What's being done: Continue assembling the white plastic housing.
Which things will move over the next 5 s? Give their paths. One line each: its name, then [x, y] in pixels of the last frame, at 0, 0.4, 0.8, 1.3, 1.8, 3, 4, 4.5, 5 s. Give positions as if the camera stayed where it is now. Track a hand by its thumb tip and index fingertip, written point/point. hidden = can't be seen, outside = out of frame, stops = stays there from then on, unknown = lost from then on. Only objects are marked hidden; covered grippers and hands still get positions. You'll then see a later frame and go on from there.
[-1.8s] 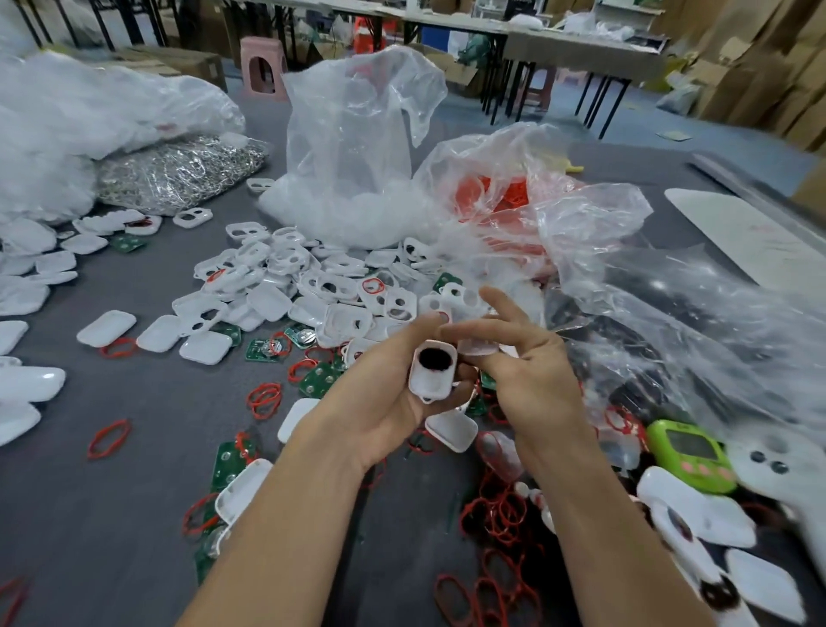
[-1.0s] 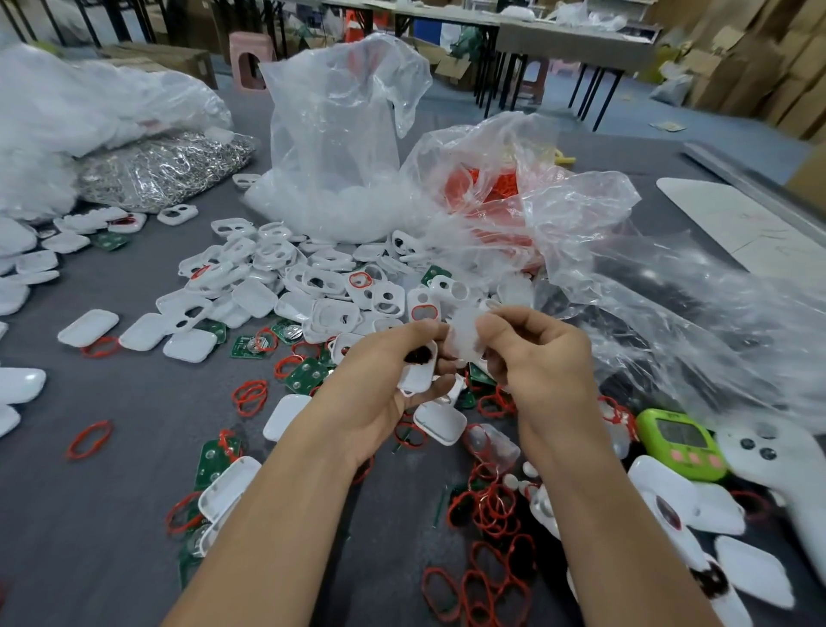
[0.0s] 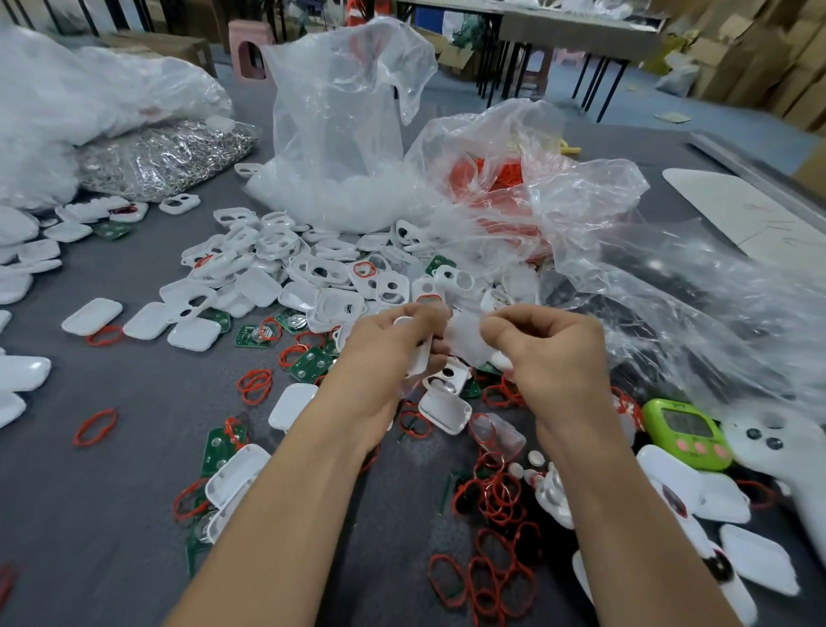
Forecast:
white housing front with dark window: [416, 346] [419, 337] [424, 339] [426, 341] [426, 338] [363, 320] [416, 321] [417, 328] [417, 329]
translucent plastic insert: [467, 336] [421, 336] [425, 339] [427, 341] [427, 340] [364, 321] [416, 321] [417, 328] [417, 329]
left hand: [440, 310]/[452, 320] [378, 294]/[431, 304] [388, 296]/[436, 306] [400, 300]/[448, 306] [440, 337]/[447, 299] [378, 304]/[379, 273] [418, 326]/[442, 311] [420, 333]/[441, 311] [421, 333]/[442, 311]
right hand: [480, 317]/[484, 310] [441, 324]/[442, 321] [445, 322]/[444, 329] [446, 319]/[445, 325] [474, 309]/[473, 337] [375, 318]/[384, 346] [543, 409]/[544, 393] [567, 403]/[558, 385] [555, 412]/[552, 401]

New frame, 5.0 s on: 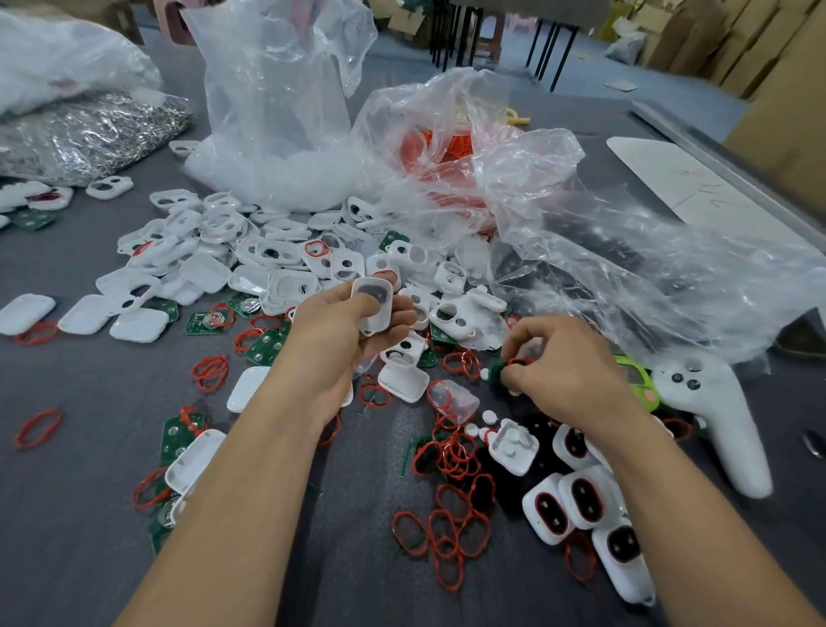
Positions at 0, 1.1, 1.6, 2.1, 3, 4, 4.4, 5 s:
white housing front with dark window: [372, 305] [383, 313] [390, 320] [385, 314] [386, 317] [401, 319] [402, 323] [420, 325]
translucent plastic insert: [372, 305] [383, 313] [392, 320] [385, 314] [386, 317] [402, 319] [401, 324] hidden
green circuit board with coin battery: hidden hidden hidden hidden hidden [452, 319] [419, 307] [421, 320]
left hand: [376, 309]/[395, 285] [385, 318]/[405, 302] [393, 332]/[416, 318] [388, 324]/[408, 311] [387, 325]/[409, 312] [400, 326]/[421, 312] [401, 297]/[428, 302] [412, 304]/[440, 306]
right hand: [507, 374]/[503, 363] [515, 381]/[483, 373] [512, 381]/[486, 369] [510, 382]/[480, 382] [517, 381]/[474, 373] [463, 326]/[468, 304] [431, 305]/[437, 297] [426, 303]/[426, 297]

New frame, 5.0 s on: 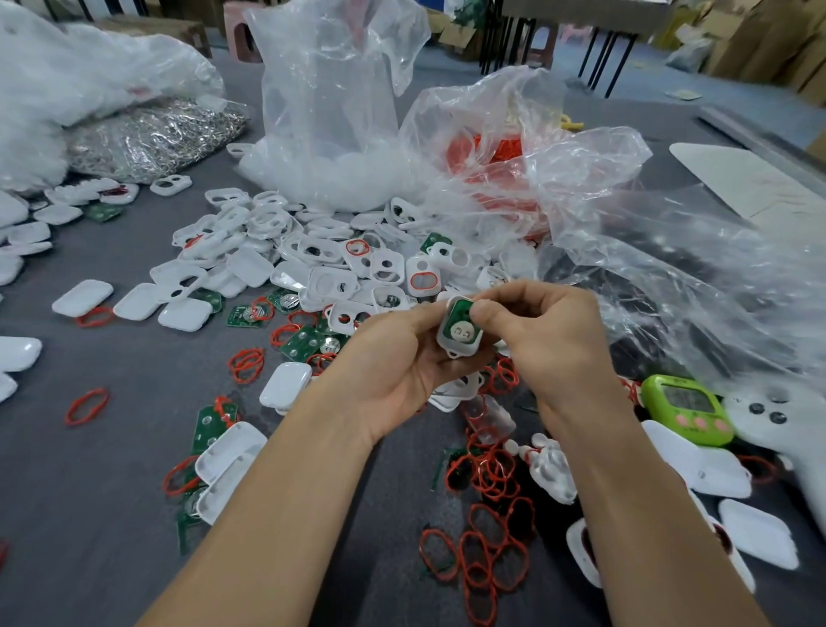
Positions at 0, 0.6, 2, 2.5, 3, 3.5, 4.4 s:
white housing front with dark window: [460, 331] [457, 333] [462, 331] [456, 328] [406, 309] [378, 300] [313, 266]
green circuit board with coin battery: [461, 324] [457, 329] hidden [459, 324] [408, 304] [378, 297] [313, 262]
left hand: [452, 308]/[481, 312] [454, 314]/[484, 315] [465, 360]/[494, 336] [460, 342]/[488, 318] [420, 321]/[441, 285] [365, 275]/[397, 273] [297, 246]/[323, 239]
right hand: [468, 307]/[468, 300] [458, 303]/[465, 302] [458, 307]/[464, 296] [528, 278]/[492, 289] [540, 288]/[509, 285] [450, 267]/[432, 256] [369, 406]/[339, 390]

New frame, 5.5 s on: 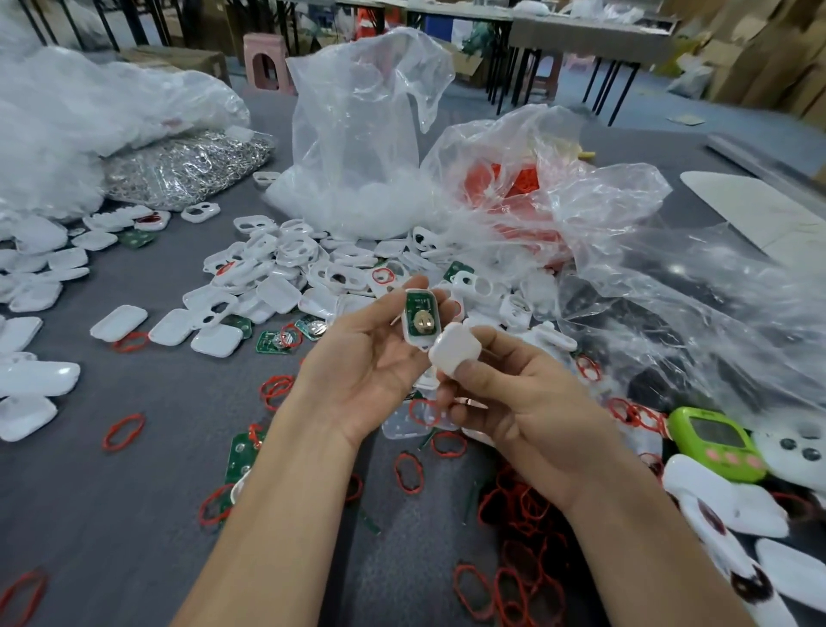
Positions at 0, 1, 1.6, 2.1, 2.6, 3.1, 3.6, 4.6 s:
white housing front with dark window: [421, 318] [440, 317] [465, 317] [500, 346] [485, 349] [490, 346] [487, 333] [485, 346]
white plastic back cover: [454, 350] [447, 303] [471, 317] [493, 342] [479, 345] [485, 341] [483, 329] hidden
left hand: [417, 298]/[433, 284] [435, 301]/[437, 266] [483, 329]/[478, 286] [492, 344]/[493, 308] [462, 332]/[475, 318] [470, 344]/[477, 313] [471, 325]/[471, 305] [477, 336]/[491, 317]
right hand: [449, 369]/[439, 350] [460, 300]/[452, 302] [479, 296]/[475, 319] [500, 320]/[509, 323] [484, 349]/[493, 327] [487, 368]/[500, 343] [499, 334]/[500, 340] [484, 334]/[469, 328]

